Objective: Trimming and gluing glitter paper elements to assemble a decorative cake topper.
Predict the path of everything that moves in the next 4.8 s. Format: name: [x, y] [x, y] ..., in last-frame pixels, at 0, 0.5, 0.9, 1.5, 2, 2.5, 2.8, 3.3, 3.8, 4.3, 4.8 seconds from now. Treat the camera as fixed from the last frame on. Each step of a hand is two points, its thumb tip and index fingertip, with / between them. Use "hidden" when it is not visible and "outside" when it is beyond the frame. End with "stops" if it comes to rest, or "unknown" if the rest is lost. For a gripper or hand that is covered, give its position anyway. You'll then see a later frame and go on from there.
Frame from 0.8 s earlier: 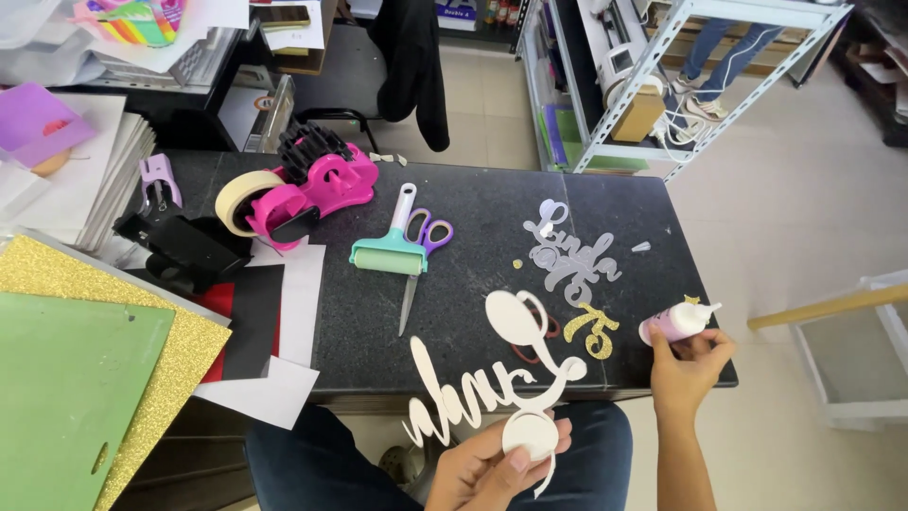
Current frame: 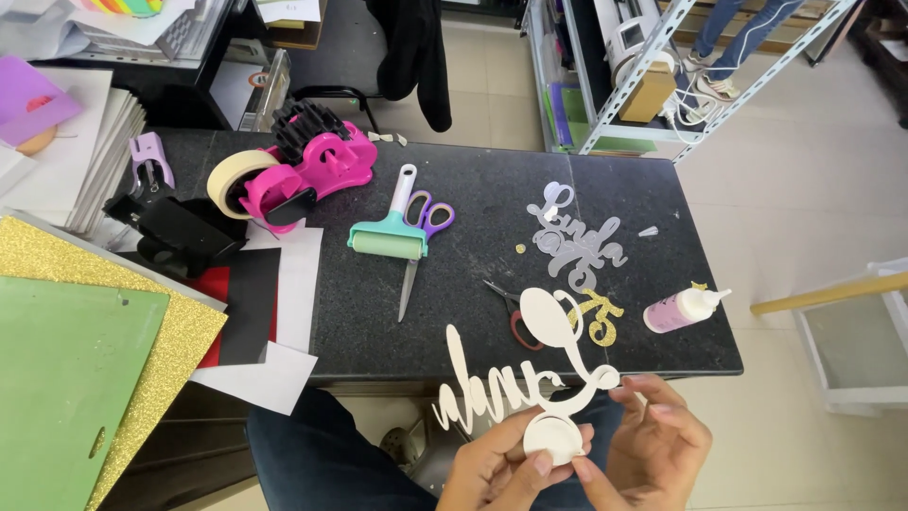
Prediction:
gold glitter name cutout with white back: [536, 383] [540, 382] [542, 387] [554, 397] [540, 390] [545, 394] [552, 394] [552, 393] [488, 438] [511, 450] [534, 457]
left hand: [550, 453]/[565, 415] [559, 459]/[571, 413] [564, 457]/[576, 421] [568, 465]/[578, 433] [559, 456]/[571, 421] [560, 456]/[581, 423] [569, 459]/[573, 431] [570, 457]/[570, 423] [515, 483]/[534, 394] [536, 477]/[571, 438] [554, 499]/[550, 470]
right hand: [575, 458]/[657, 410] [581, 453]/[645, 408] [585, 450]/[643, 406] [587, 450]/[646, 405] [638, 449]/[642, 407] [609, 451]/[589, 451] [583, 454]/[585, 451] [581, 451]/[583, 449] [535, 468]/[542, 464] [598, 499]/[573, 465] [568, 495]/[565, 484]

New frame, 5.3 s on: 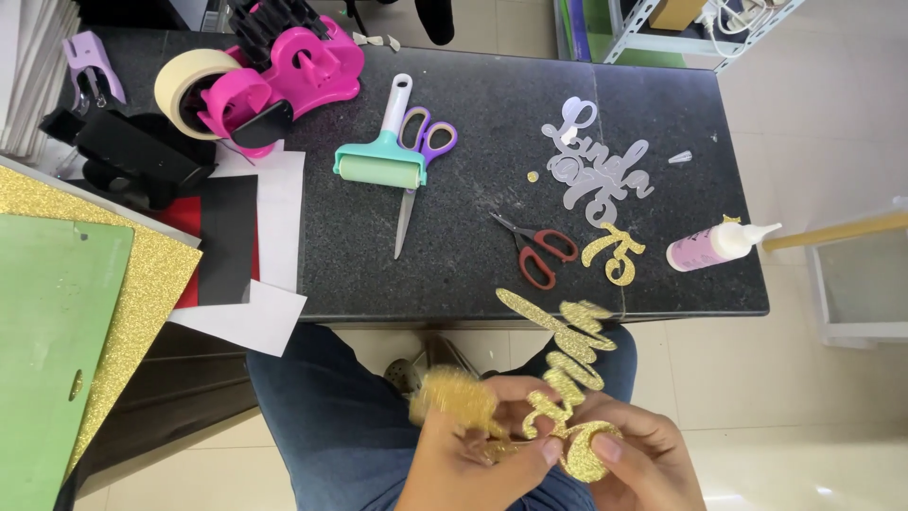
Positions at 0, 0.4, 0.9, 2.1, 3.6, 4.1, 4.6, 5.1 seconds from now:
gold glitter name cutout with white back: [550, 405] [585, 363] [587, 368] [607, 364] [567, 378] [575, 369] [559, 363] [489, 330]
left hand: [563, 448]/[554, 402] [561, 452]/[545, 386] [561, 459]/[556, 396] [564, 441]/[534, 398] [559, 441]/[558, 423] [552, 425]/[558, 412] [550, 437]/[536, 408] [428, 363]/[412, 324]
right hand: [597, 436]/[575, 428] [593, 439]/[593, 410] [592, 436]/[573, 412] [574, 435]/[571, 421] [577, 436]/[574, 417] [571, 435]/[573, 410] [553, 429]/[549, 396] [518, 311]/[510, 305]

